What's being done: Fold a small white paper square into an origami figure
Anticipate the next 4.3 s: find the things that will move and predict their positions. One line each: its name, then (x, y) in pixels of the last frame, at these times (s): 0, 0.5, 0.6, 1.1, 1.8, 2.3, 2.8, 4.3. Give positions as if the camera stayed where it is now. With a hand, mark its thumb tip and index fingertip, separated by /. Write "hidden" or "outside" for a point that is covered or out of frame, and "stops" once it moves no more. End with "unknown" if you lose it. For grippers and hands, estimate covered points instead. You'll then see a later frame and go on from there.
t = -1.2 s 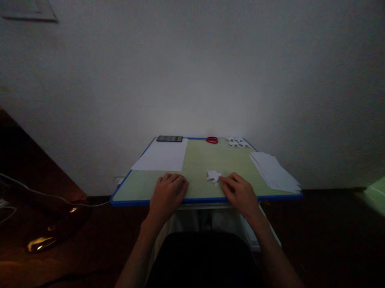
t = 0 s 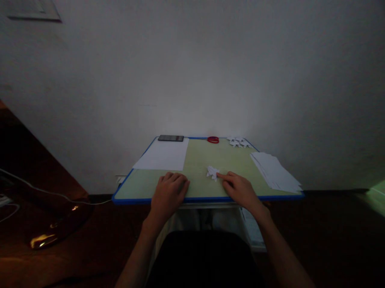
white origami paper frog: (213, 173) (203, 171) (203, 171) (204, 167) (190, 168) (190, 168) (205, 163) (212, 169)
right hand: (225, 181)/(216, 174) (222, 180)/(215, 171) (219, 178)/(210, 168) (218, 178)/(210, 172) (203, 176)/(197, 168) (192, 167)/(191, 165) (205, 165)/(202, 159) (220, 179)/(216, 177)

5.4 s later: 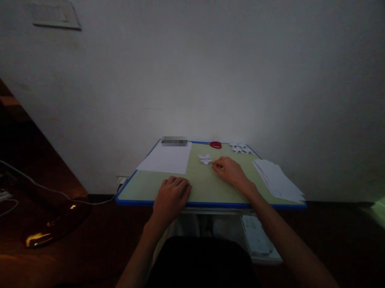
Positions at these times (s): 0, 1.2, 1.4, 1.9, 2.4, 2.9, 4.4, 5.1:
white origami paper frog: (205, 159) (215, 172) (215, 172) (215, 172) (212, 165) (211, 165) (216, 170) (212, 157)
right hand: (214, 166)/(212, 166) (222, 177)/(220, 176) (221, 179)/(218, 175) (220, 180)/(217, 175) (220, 183)/(218, 180) (215, 164)/(215, 163) (217, 183)/(218, 173) (215, 181)/(218, 176)

